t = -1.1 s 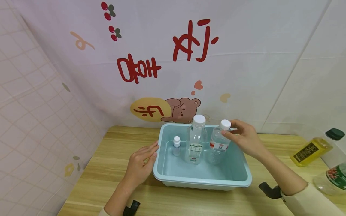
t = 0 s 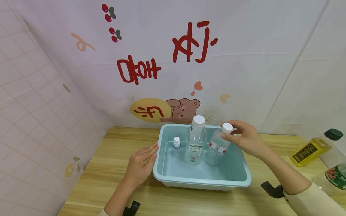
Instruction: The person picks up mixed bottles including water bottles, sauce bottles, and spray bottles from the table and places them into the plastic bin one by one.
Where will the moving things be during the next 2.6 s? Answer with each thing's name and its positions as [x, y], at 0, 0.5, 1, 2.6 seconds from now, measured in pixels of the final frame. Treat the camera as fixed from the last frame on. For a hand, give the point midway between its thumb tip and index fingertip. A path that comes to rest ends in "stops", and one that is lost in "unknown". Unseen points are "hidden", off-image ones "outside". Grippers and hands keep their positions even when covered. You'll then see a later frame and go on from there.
right hand: [223, 132] [222, 132] [225, 130] [302, 131]

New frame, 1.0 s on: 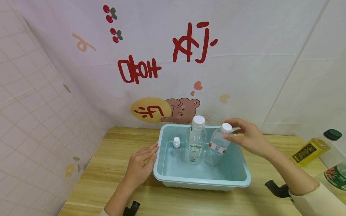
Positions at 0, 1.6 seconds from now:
right hand: [224, 130] [301, 131]

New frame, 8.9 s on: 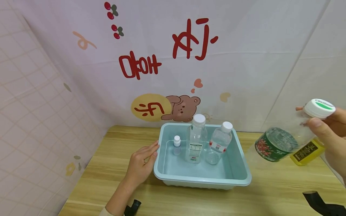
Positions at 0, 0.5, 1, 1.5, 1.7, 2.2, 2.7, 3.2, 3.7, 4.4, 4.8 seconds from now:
clear water bottle with green label: [282, 141] [256, 145] [230, 148] [207, 155] [199, 155] [186, 159] [181, 160] stops

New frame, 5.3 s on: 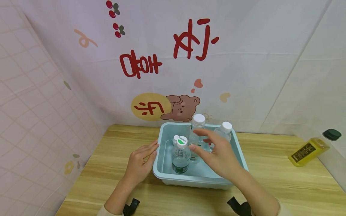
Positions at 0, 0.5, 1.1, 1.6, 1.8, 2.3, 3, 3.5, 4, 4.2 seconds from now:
right hand: [192, 140] [209, 139] [242, 132] [262, 132] [271, 133] [294, 131] [320, 127] [331, 127] [328, 130] [327, 134]

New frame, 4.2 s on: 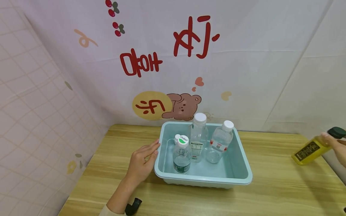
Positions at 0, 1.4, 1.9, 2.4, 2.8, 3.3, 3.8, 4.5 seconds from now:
yellow oil bottle with dark cap: [316, 148] [305, 145] [300, 143] [290, 141] [284, 140] [276, 138] [265, 135] hidden

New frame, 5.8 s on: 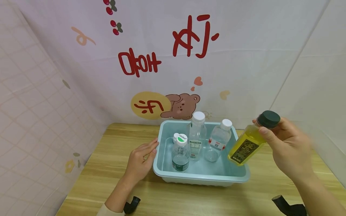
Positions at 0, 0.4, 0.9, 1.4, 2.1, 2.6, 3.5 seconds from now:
yellow oil bottle with dark cap: [250, 142] [235, 148] [225, 152] [219, 157] [214, 159] [212, 160] [212, 163]
right hand: [260, 125] [243, 133] [229, 139] [222, 146] [215, 150] [213, 153] [213, 156]

